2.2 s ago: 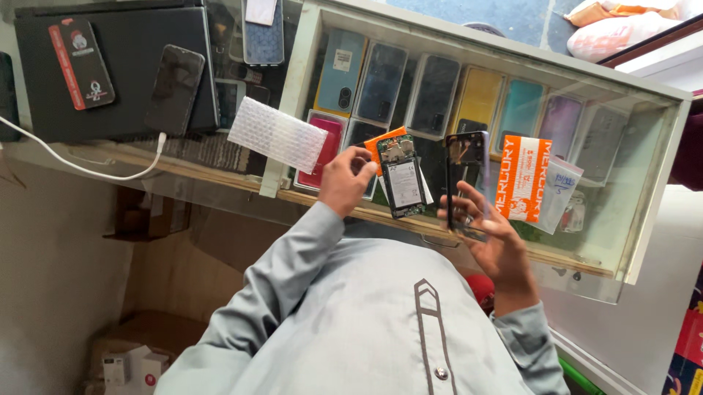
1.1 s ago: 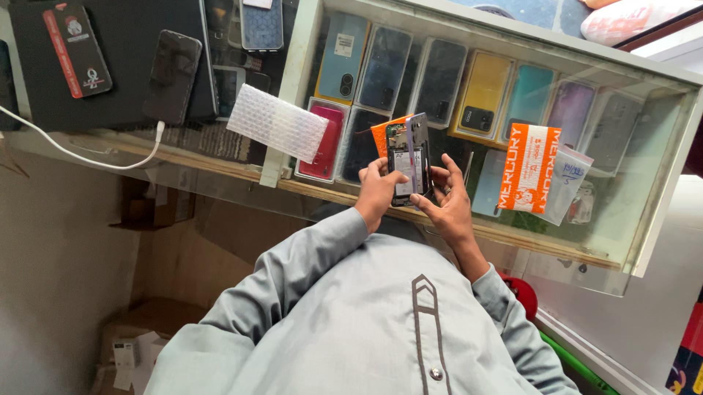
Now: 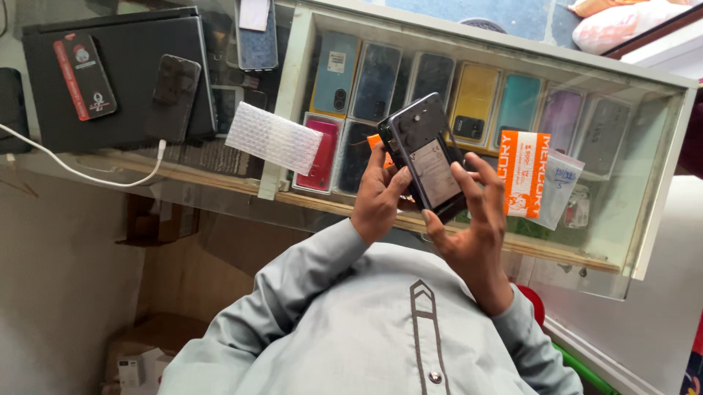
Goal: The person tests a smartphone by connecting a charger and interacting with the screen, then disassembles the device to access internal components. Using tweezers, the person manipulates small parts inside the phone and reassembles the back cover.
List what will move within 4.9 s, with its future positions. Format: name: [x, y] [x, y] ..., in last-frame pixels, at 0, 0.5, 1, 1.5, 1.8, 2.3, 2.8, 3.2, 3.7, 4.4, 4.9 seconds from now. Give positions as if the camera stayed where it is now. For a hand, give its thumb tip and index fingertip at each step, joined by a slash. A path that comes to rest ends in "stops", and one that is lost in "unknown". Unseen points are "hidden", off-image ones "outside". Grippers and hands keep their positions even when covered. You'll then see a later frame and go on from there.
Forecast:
opened smartphone body with battery: [421, 162] [434, 176] [445, 188] [449, 195] [453, 199] [453, 199] [456, 206] [457, 211] [456, 214] [452, 215] [452, 209]
purple and black phone back frame: [431, 158] [440, 171] [453, 183] [457, 190] [462, 194] [458, 195] [460, 202] [461, 207] [468, 208] [458, 210] [456, 205]
left hand: [409, 165]/[403, 135] [415, 189]/[407, 141] [427, 204]/[422, 149] [428, 206]/[424, 151] [428, 206]/[428, 153] [424, 198]/[426, 146] [418, 196]/[428, 149] [416, 197]/[423, 142] [442, 210]/[429, 129] [432, 202]/[426, 130] [426, 198]/[424, 130]
right hand: [428, 210]/[457, 166] [440, 238]/[442, 193] [449, 249]/[441, 194] [447, 256]/[457, 198] [451, 260]/[476, 204] [444, 263]/[444, 211] [442, 269]/[442, 216] [423, 284]/[442, 217] [445, 276]/[454, 215] [439, 279]/[445, 226] [439, 269]/[442, 216]

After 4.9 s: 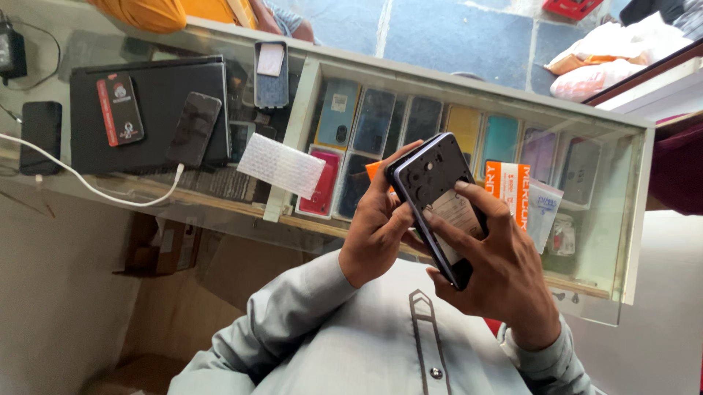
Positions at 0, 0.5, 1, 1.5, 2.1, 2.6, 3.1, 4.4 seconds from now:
opened smartphone body with battery: [438, 210] [440, 208] [441, 209] [444, 211] [448, 211] [446, 211] [445, 212] [452, 205]
purple and black phone back frame: [443, 208] [445, 207] [446, 208] [451, 210] [461, 208] [459, 208] [455, 211] [461, 204]
left hand: [416, 202]/[413, 146] [419, 195]/[416, 141] [420, 195]/[417, 144] [422, 207]/[423, 144] [446, 216]/[428, 141] [440, 203]/[433, 140] [432, 203]/[432, 151] [434, 195]/[432, 147]
right hand: [430, 272]/[430, 217] [422, 278]/[432, 208] [418, 284]/[431, 210] [427, 284]/[439, 215] [444, 281]/[456, 211] [434, 273]/[449, 215] [432, 273]/[442, 215] [435, 258]/[448, 210]

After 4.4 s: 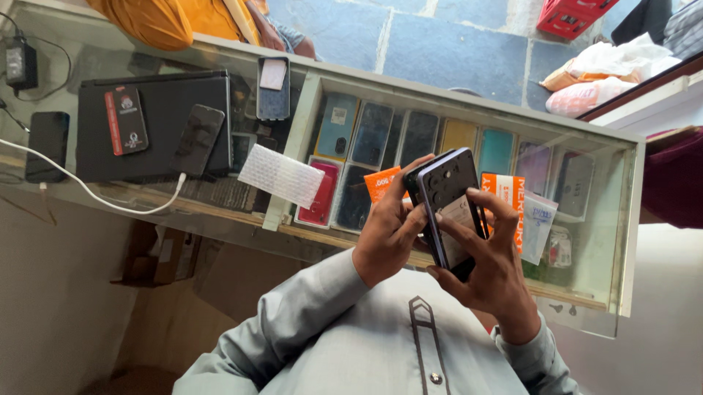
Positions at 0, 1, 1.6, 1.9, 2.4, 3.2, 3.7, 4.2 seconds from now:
left hand: [429, 205]/[427, 158] [436, 225]/[431, 161] [440, 225]/[436, 162] [439, 223]/[434, 160] [442, 219]/[440, 162] [440, 219]/[440, 179] [434, 213]/[436, 178] [424, 210]/[431, 180]

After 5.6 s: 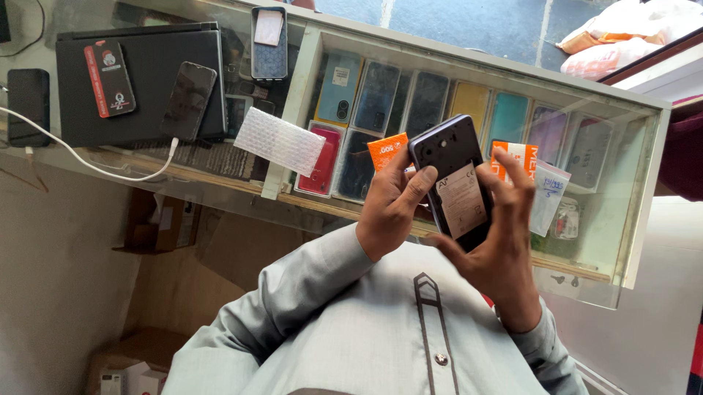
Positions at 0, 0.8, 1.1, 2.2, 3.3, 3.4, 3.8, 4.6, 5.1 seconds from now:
opened smartphone body with battery: [454, 184] [461, 220] [462, 221] [452, 217] [439, 196] [433, 194] [427, 187] [406, 170] [421, 175]
purple and black phone back frame: [455, 183] [461, 219] [462, 220] [452, 216] [439, 196] [433, 194] [427, 187] [406, 170] [422, 174]
left hand: [430, 170]/[439, 150] [443, 194]/[457, 182] [443, 191]/[461, 184] [439, 209]/[447, 192] [419, 190]/[420, 172] [407, 176]/[408, 166] [378, 156]/[383, 154] [345, 138]/[362, 138] [375, 143]/[380, 127]
right hand: [427, 237]/[486, 175] [491, 198]/[482, 205] [496, 196]/[482, 200] [496, 184]/[484, 178] [443, 199]/[453, 188] [437, 202]/[446, 185] [438, 198]/[448, 188] [457, 208]/[464, 203] [465, 203]/[475, 195]

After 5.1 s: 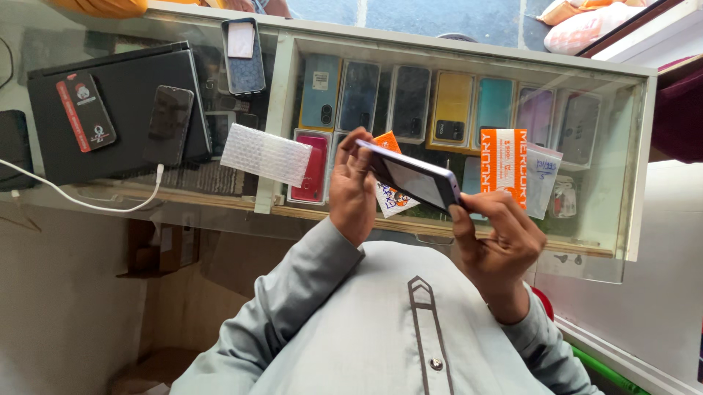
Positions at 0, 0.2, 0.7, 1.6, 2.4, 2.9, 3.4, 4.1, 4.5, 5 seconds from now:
opened smartphone body with battery: [410, 178] [422, 190] [409, 190] [398, 181] [403, 175] [414, 202] [419, 206] [421, 214] [406, 208] [387, 200]
purple and black phone back frame: [410, 177] [422, 188] [409, 189] [398, 181] [403, 175] [414, 202] [419, 206] [421, 214] [406, 208] [387, 200]
left hand: [360, 150]/[363, 132] [408, 185]/[410, 156] [404, 195]/[407, 185] [355, 151]/[386, 160] [360, 147]/[372, 144] [382, 184]/[391, 181] [406, 192]/[398, 196] [415, 206]/[436, 218] [395, 196]/[427, 206] [366, 185]/[409, 187]
right hand: [456, 203]/[465, 194] [438, 200]/[447, 188] [431, 206]/[440, 198] [411, 196]/[417, 191] [449, 186]/[441, 184] [470, 177]/[453, 183] [460, 179]/[448, 186] [471, 178]/[454, 177] [457, 171]/[437, 162] [430, 179]/[419, 169]

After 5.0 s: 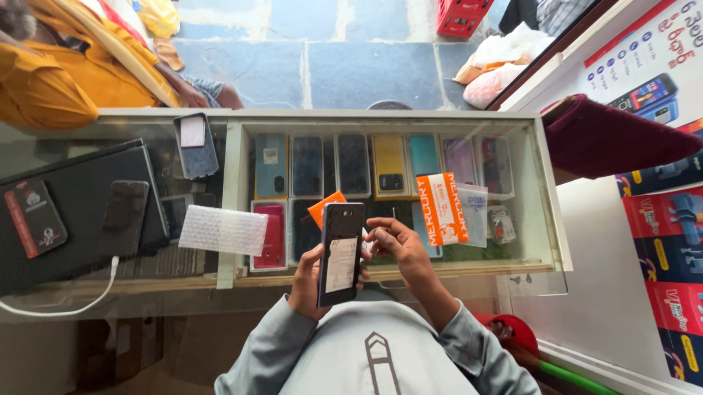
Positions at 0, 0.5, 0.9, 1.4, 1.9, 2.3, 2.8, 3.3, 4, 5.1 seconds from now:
opened smartphone body with battery: [341, 253] [311, 240] [301, 246] [322, 240] [349, 233] [394, 227] [425, 224] [447, 227] [467, 239] [419, 226]
purple and black phone back frame: [341, 253] [311, 240] [301, 246] [322, 240] [349, 233] [396, 227] [425, 224] [447, 227] [467, 239] [419, 226]
small orange and white Youcon box: [328, 212] [328, 212] [328, 212] [328, 212] [328, 212] [336, 211] [364, 219] [379, 228] [385, 203] [377, 227]
thin metal repair tool: [393, 214] [393, 214] [393, 214] [401, 207] [409, 209] [417, 210] hidden hidden hidden hidden
left hand: [318, 243]/[359, 238] [283, 235]/[329, 221] [270, 232]/[313, 219] [289, 221]/[331, 214] [324, 219]/[358, 218] [366, 240]/[373, 231] [368, 262]/[368, 224] [375, 259]/[378, 201] [361, 207]/[363, 198] [382, 253]/[379, 213]
right hand: [376, 228]/[366, 220] [372, 238]/[376, 222] [354, 251]/[357, 232] [401, 210]/[401, 195] [334, 247]/[353, 200] [408, 211]/[371, 208] [447, 208]/[401, 204] [471, 214]/[424, 209] [491, 229]/[448, 221] [437, 206]/[389, 212]

